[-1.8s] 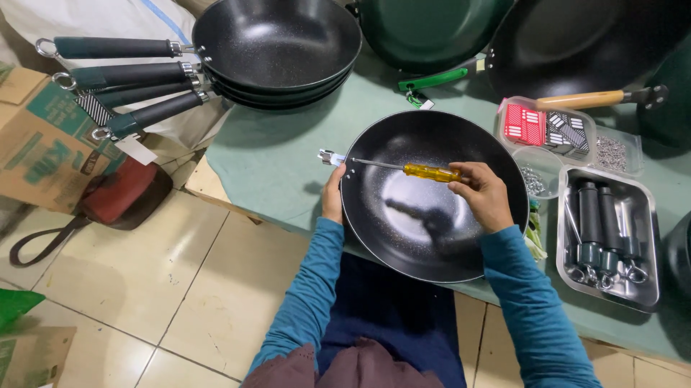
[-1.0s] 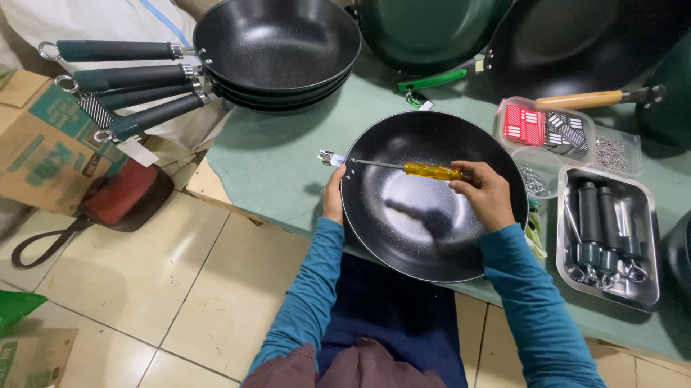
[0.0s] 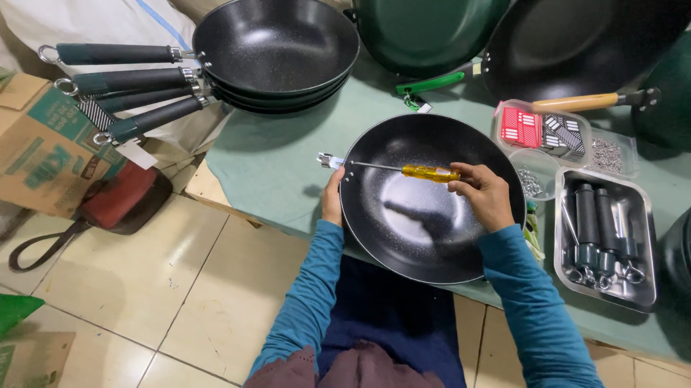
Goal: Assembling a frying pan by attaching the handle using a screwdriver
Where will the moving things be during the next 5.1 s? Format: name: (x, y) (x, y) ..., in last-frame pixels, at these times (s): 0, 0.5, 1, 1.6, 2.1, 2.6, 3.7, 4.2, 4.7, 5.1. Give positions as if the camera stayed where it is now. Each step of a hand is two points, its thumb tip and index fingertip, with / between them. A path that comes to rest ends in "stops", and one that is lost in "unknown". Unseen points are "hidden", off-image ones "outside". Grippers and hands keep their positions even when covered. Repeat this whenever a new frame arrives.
right hand: (450, 183)/(455, 165) (446, 185)/(451, 166) (447, 188)/(452, 166) (448, 185)/(453, 166) (445, 188)/(452, 166) (450, 186)/(454, 167) (452, 193)/(454, 177) (453, 191)/(455, 174) (452, 192)/(455, 174) (447, 201)/(450, 182)

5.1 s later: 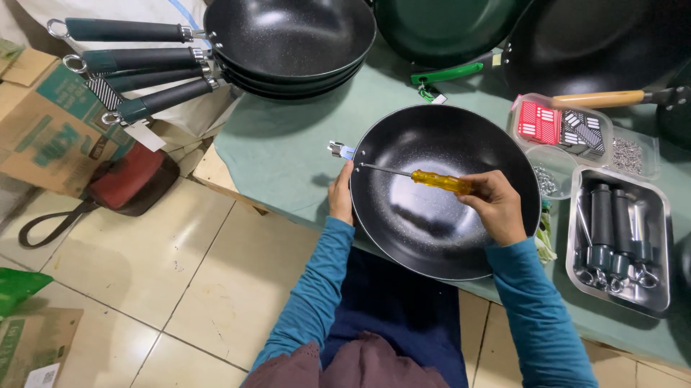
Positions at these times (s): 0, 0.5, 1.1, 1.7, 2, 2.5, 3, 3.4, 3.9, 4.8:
right hand: (460, 196)/(464, 177) (459, 192)/(465, 172) (461, 186)/(467, 164) (461, 189)/(466, 170) (461, 187)/(468, 169) (461, 185)/(468, 167) (464, 190)/(471, 171) (462, 185)/(470, 168) stops

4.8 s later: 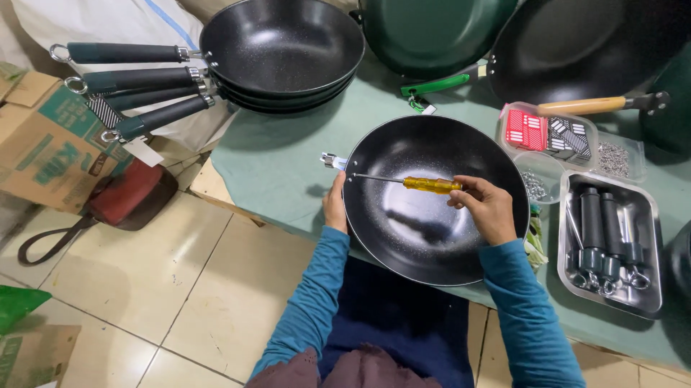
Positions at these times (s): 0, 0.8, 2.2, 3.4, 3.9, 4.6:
left hand: (345, 171)/(349, 178) (345, 171)/(349, 176) (340, 185)/(343, 185) stops

